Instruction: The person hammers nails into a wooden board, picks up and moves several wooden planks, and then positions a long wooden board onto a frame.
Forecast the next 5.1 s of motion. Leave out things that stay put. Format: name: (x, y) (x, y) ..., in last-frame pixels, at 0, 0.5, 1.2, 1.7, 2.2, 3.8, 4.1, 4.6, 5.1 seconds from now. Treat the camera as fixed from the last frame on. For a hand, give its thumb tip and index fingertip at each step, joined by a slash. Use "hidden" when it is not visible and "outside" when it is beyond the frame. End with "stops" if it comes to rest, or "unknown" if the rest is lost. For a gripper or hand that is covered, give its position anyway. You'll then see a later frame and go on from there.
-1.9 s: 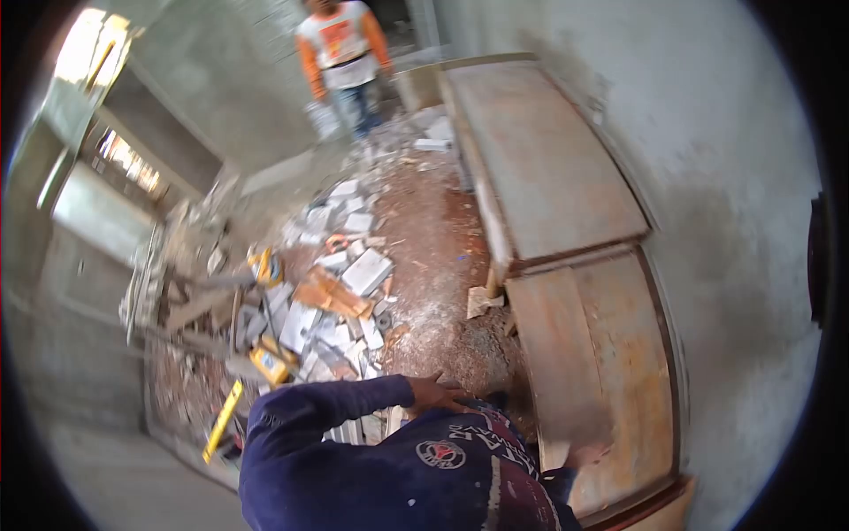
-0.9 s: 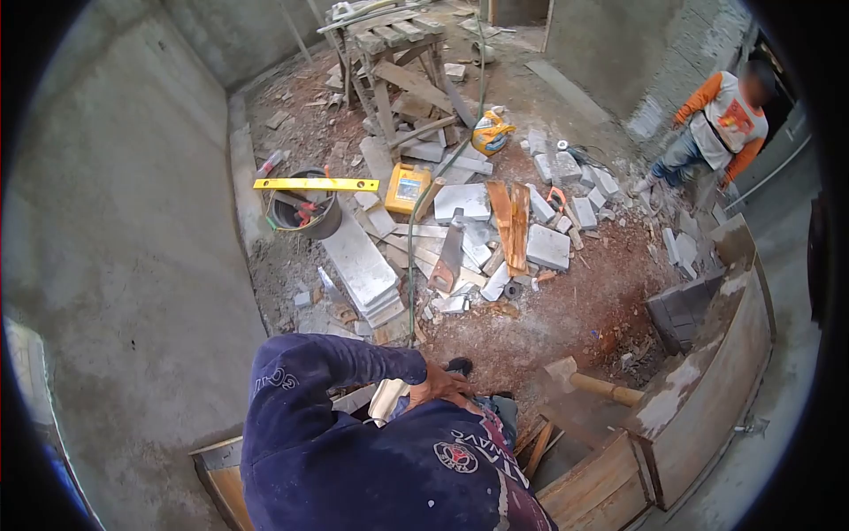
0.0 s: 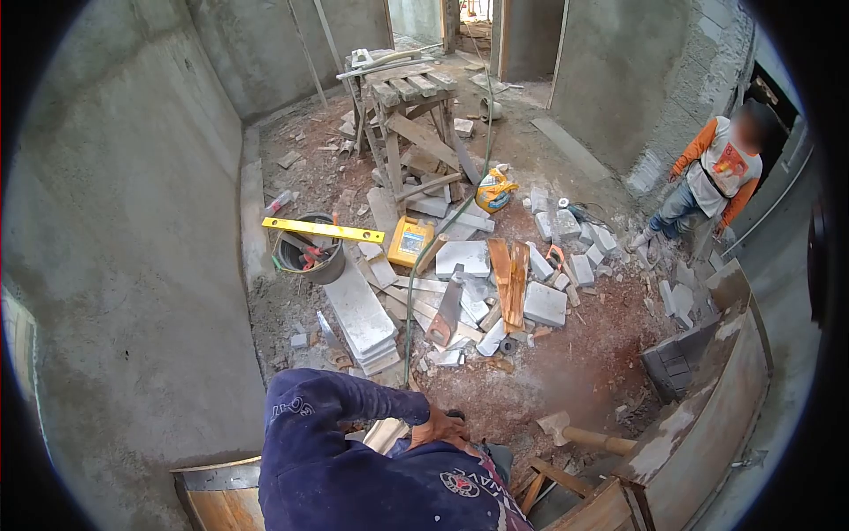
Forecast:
left hand: (403, 457)/(477, 455) (402, 461)/(476, 460) (436, 454)/(460, 454) (428, 439)/(462, 447) (454, 449)/(466, 450) (439, 467)/(483, 472) (443, 471)/(489, 475) (442, 465)/(484, 472) (445, 450)/(472, 459)
right hand: (551, 517)/(558, 529) outside outside outside outside outside outside outside outside

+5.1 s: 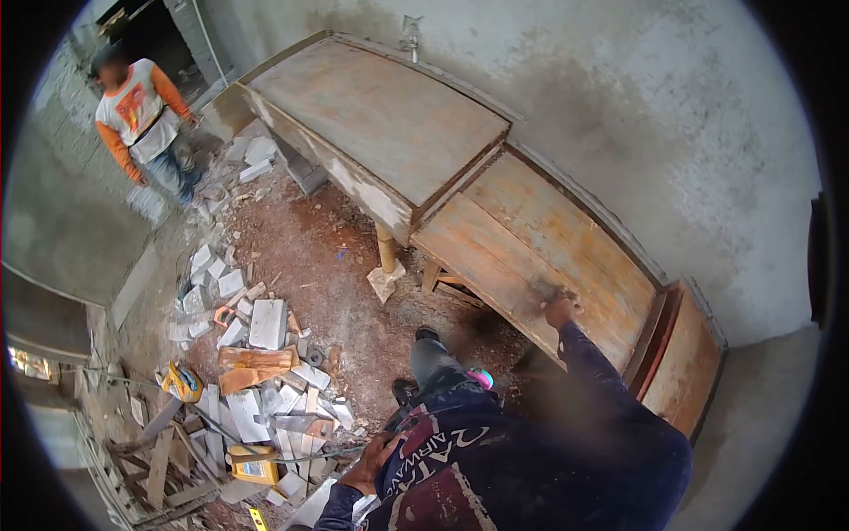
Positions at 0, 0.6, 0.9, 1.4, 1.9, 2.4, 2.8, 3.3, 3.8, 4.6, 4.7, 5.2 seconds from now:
orange-stained wooden plank: (257, 358) (257, 358) (257, 358) (257, 358) (257, 358) (256, 360) (226, 349) (224, 229) (439, 138) (482, 146) (477, 143) (475, 138)
left hand: (403, 463)/(405, 436) (385, 420)/(391, 405) (357, 426)/(369, 362) (342, 425)/(344, 364) (301, 393)/(300, 393) (299, 368)/(303, 375) (249, 361)/(252, 361) (211, 321)/(230, 312) (382, 256)/(408, 261) (429, 241)/(435, 225) (429, 240)/(436, 224) (428, 221)/(430, 216)
right hand: (539, 304)/(565, 286) (545, 313)/(567, 290) (556, 307)/(568, 288) (427, 156)/(441, 136) (395, 187)/(415, 176) (435, 154)/(468, 140) (420, 177)/(437, 168) (326, 197)/(361, 182) (503, 139)/(465, 131) (490, 144)/(486, 157) stops

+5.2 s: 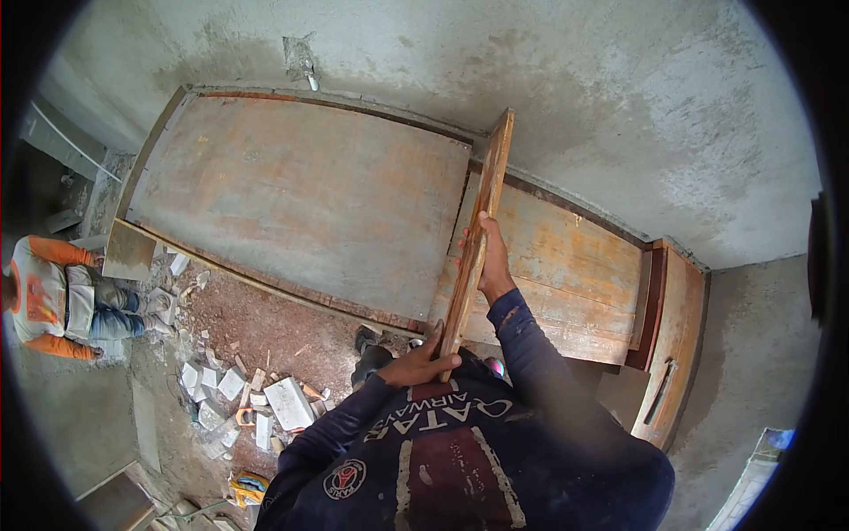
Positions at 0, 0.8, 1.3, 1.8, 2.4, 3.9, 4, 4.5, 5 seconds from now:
orange-stained wooden plank: (479, 242) (479, 242) (480, 242) (480, 239) (482, 236) (480, 243) (479, 243) (534, 268) (581, 284)
left hand: (461, 361)/(441, 322) (442, 328)/(433, 300) (446, 253)/(453, 244) (445, 262)/(439, 255) (443, 301)/(445, 279) (435, 360)/(446, 318) (438, 355)/(448, 314) (486, 285)/(501, 256) (489, 373)/(491, 363)
right hand: (483, 213)/(474, 222) (484, 214)/(477, 223) (485, 214)/(475, 217) (489, 215)/(472, 219) (519, 277)/(518, 264) (469, 285)/(461, 271) (466, 288)/(465, 264) (509, 320)/(506, 300) (562, 346)/(567, 324)

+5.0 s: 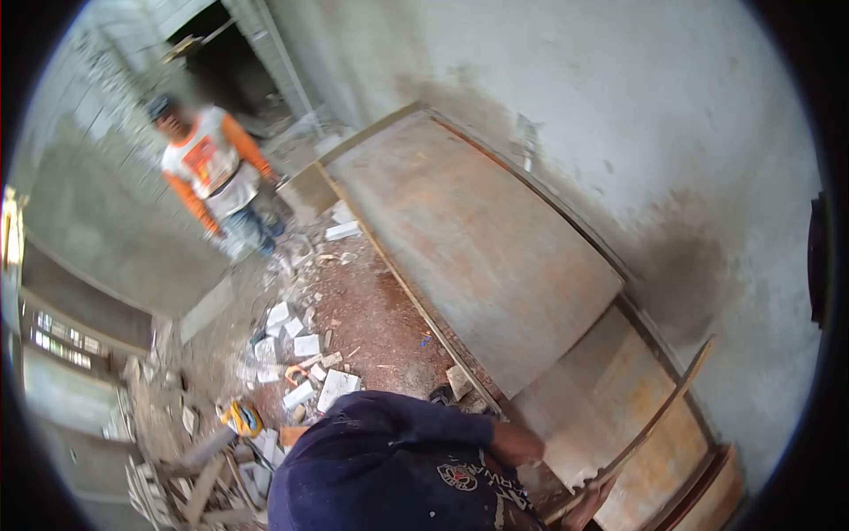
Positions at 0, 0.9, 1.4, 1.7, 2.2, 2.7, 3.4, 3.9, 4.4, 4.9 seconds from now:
orange-stained wooden plank: (642, 438) (463, 365) (384, 432) (393, 452) (400, 449) (410, 449) (446, 443) (361, 435) (323, 445) (323, 445)
left hand: (523, 468)/(530, 461) (427, 461)/(427, 407) (368, 465)/(375, 462) (364, 470)/(374, 468) (363, 463)/(370, 462) (369, 466)/(379, 465) (376, 488)/(378, 482) (365, 499)/(377, 490) (380, 504)/(390, 493) (325, 527)/(342, 508)
right hand: (592, 483)/(609, 469) (463, 466)/(488, 411) (389, 502)/(399, 461) (381, 513)/(396, 476) (398, 514)/(421, 476) (405, 520)/(418, 480) (419, 495)/(442, 466) (348, 479)/(351, 447) (424, 460)/(436, 446) (456, 493)/(466, 482)

